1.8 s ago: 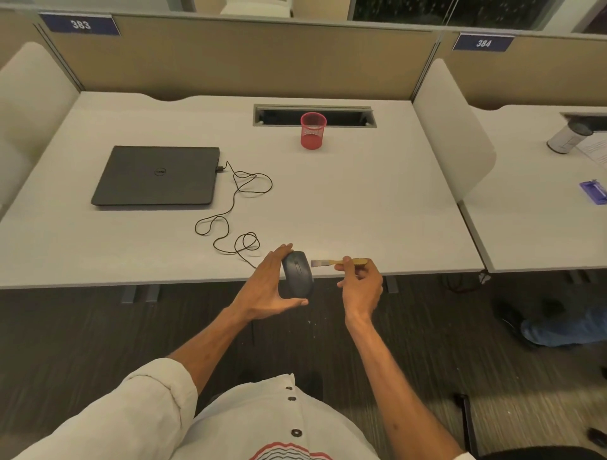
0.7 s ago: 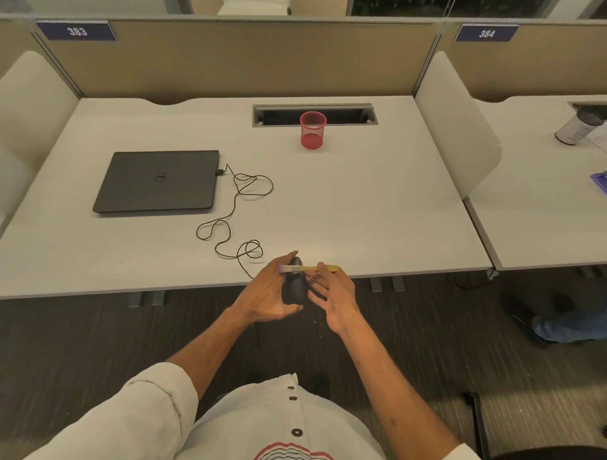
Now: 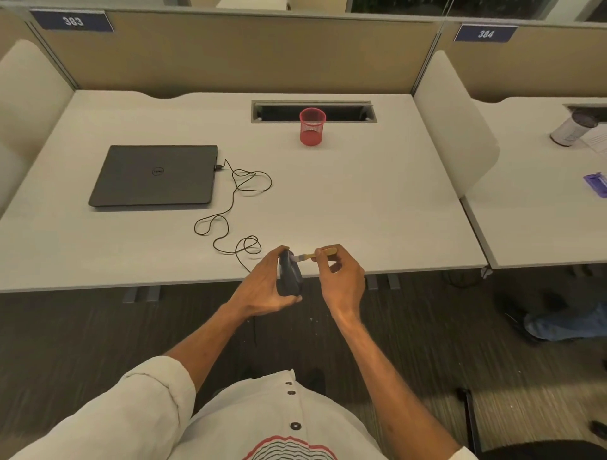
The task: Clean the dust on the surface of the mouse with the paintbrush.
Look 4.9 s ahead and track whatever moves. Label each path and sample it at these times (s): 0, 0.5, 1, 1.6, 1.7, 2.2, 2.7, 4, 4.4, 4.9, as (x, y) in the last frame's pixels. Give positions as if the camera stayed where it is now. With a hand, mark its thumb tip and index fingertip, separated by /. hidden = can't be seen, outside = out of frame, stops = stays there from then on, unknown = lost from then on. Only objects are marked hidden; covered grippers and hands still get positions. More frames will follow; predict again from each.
black wired computer mouse: (289, 274) (290, 273) (290, 272) (292, 271) (292, 269) (295, 269) (296, 268) (289, 262) stops
small wooden-handled paintbrush: (315, 254) (319, 252) (319, 256) (320, 260) (318, 266) (323, 275) (322, 276) (311, 244) (315, 257) (311, 277)
left hand: (303, 301)/(287, 250) (304, 300)/(287, 249) (304, 298)/(287, 247) (307, 298)/(288, 245) (308, 296)/(288, 244) (312, 297)/(290, 246) (314, 296)/(292, 244) (301, 288)/(284, 238) (299, 285)/(282, 235) (298, 286)/(279, 236)
right hand: (321, 250)/(320, 254) (325, 248)/(323, 250) (322, 249)/(323, 254) (322, 254)/(321, 259) (323, 259)/(322, 267) (330, 266)/(328, 276) (328, 269)/(327, 274) (312, 245)/(312, 243) (316, 251)/(318, 255) (309, 265)/(312, 272)

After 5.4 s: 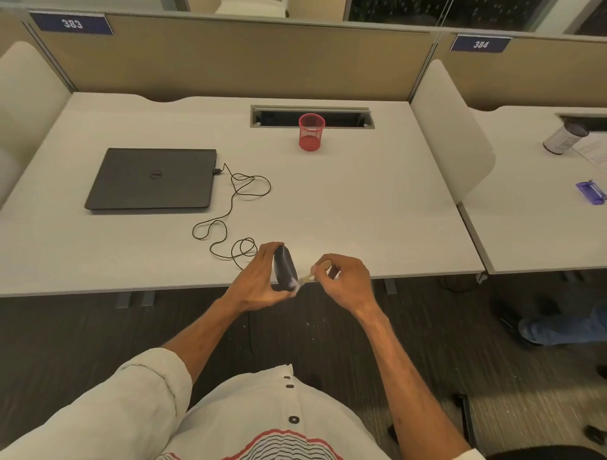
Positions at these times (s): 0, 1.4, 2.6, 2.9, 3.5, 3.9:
small wooden-handled paintbrush: (312, 276) (317, 252) (312, 262) (334, 269) (331, 273) (320, 272)
right hand: (312, 265)/(313, 272) (328, 248)/(323, 252) (322, 257)/(318, 263) (342, 266)/(338, 272) (340, 271)/(336, 275) (327, 268)/(323, 274)

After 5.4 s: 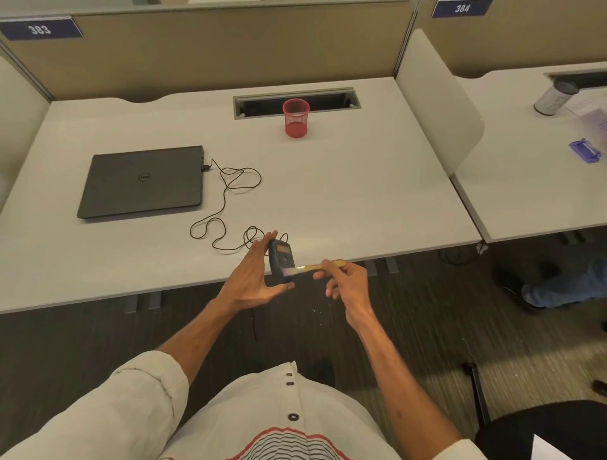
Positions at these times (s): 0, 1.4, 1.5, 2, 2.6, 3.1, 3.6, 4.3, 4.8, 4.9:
black wired computer mouse: (282, 262) (283, 259) (284, 260) (295, 256) (292, 256) (289, 256) (282, 254) (279, 254) stops
small wooden-handled paintbrush: (315, 267) (293, 251) (292, 251) (298, 245) (297, 242) (294, 244) (309, 234) (300, 234) (299, 249) (298, 236)
left hand: (295, 287)/(274, 233) (297, 283)/(282, 233) (298, 283)/(285, 233) (306, 281)/(287, 229) (305, 281)/(282, 227) (302, 282)/(281, 226) (295, 277)/(276, 227) (292, 278)/(274, 227) stops
right hand: (327, 262)/(323, 265) (306, 246)/(299, 251) (306, 246)/(300, 249) (307, 246)/(303, 249) (304, 248)/(291, 254) (303, 248)/(291, 255) (318, 226)/(315, 233) (302, 229)/(306, 232) (301, 237)/(306, 243) (299, 231)/(303, 233)

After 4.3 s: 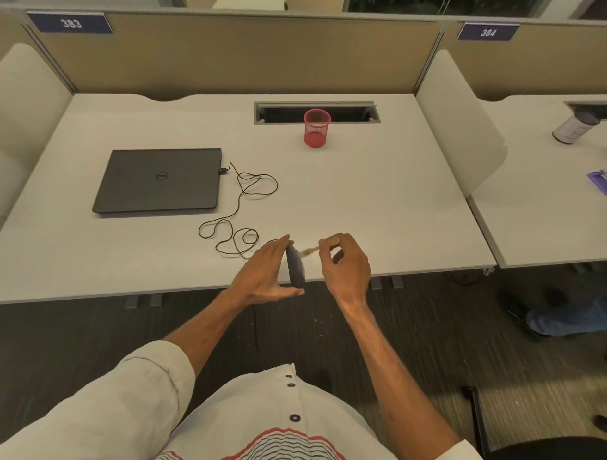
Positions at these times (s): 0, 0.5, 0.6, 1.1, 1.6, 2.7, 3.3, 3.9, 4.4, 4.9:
small wooden-handled paintbrush: (319, 248) (316, 263) (317, 249) (324, 262) (313, 270) (309, 281) (303, 277) (310, 287) (312, 283) (316, 263)
right hand: (322, 243)/(325, 246) (319, 251)/(324, 257) (318, 244)/(322, 247) (326, 256)/(330, 260) (316, 260)/(319, 267) (305, 270)/(313, 278) (299, 275)/(303, 278) (305, 279)/(312, 283) (308, 274)/(311, 280) (315, 260)/(315, 262)

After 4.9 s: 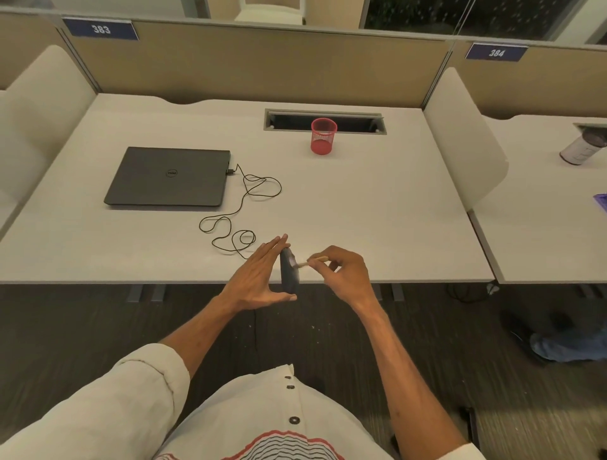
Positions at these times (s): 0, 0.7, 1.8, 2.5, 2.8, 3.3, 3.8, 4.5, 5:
black wired computer mouse: (289, 270) (287, 268) (285, 263) (283, 263) (282, 265) (283, 260) (287, 255) (302, 259) (306, 236)
small wooden-handled paintbrush: (310, 263) (308, 257) (302, 246) (299, 248) (307, 252) (303, 255) (306, 262) (332, 264) (345, 238)
left hand: (298, 295)/(285, 237) (297, 291)/(281, 237) (296, 287)/(279, 233) (293, 288)/(280, 231) (292, 288)/(279, 232) (294, 283)/(279, 230) (301, 278)/(279, 228) (317, 282)/(294, 232) (320, 259)/(296, 209)
right hand: (310, 260)/(309, 261) (311, 248)/(312, 254) (307, 244)/(309, 247) (300, 247)/(300, 247) (310, 244)/(310, 248) (304, 252)/(303, 253) (303, 259)/(303, 262) (336, 248)/(338, 256) (342, 217)/(334, 225)

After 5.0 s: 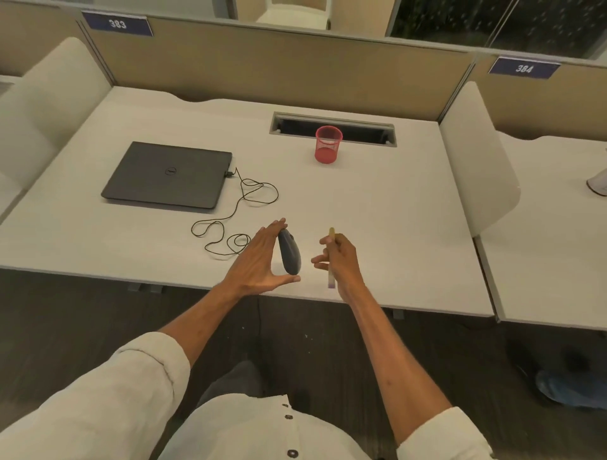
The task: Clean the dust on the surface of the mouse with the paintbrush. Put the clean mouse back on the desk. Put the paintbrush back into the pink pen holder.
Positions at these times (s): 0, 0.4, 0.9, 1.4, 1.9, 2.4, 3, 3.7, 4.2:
black wired computer mouse: (289, 251) (294, 214) (299, 198) (302, 202) (303, 204) stops
small wooden-handled paintbrush: (331, 257) (321, 228) (315, 198) (312, 202) (312, 205) (328, 184) (322, 170) (317, 158) (340, 129)
left hand: (301, 278)/(283, 223) (307, 232)/(289, 187) (306, 210)/(287, 177) (304, 210)/(291, 183) (303, 212)/(293, 183) (307, 179)/(303, 176) (309, 157)/(309, 165) (311, 152)/(309, 156) (303, 158)/(302, 149)
right hand: (330, 235)/(322, 242) (298, 206)/(316, 224) (294, 200)/(310, 206) (292, 203)/(312, 209) (290, 203)/(315, 210) (339, 176)/(336, 179) (331, 167)/(331, 167) (314, 156)/(315, 159) (345, 123)/(348, 125)

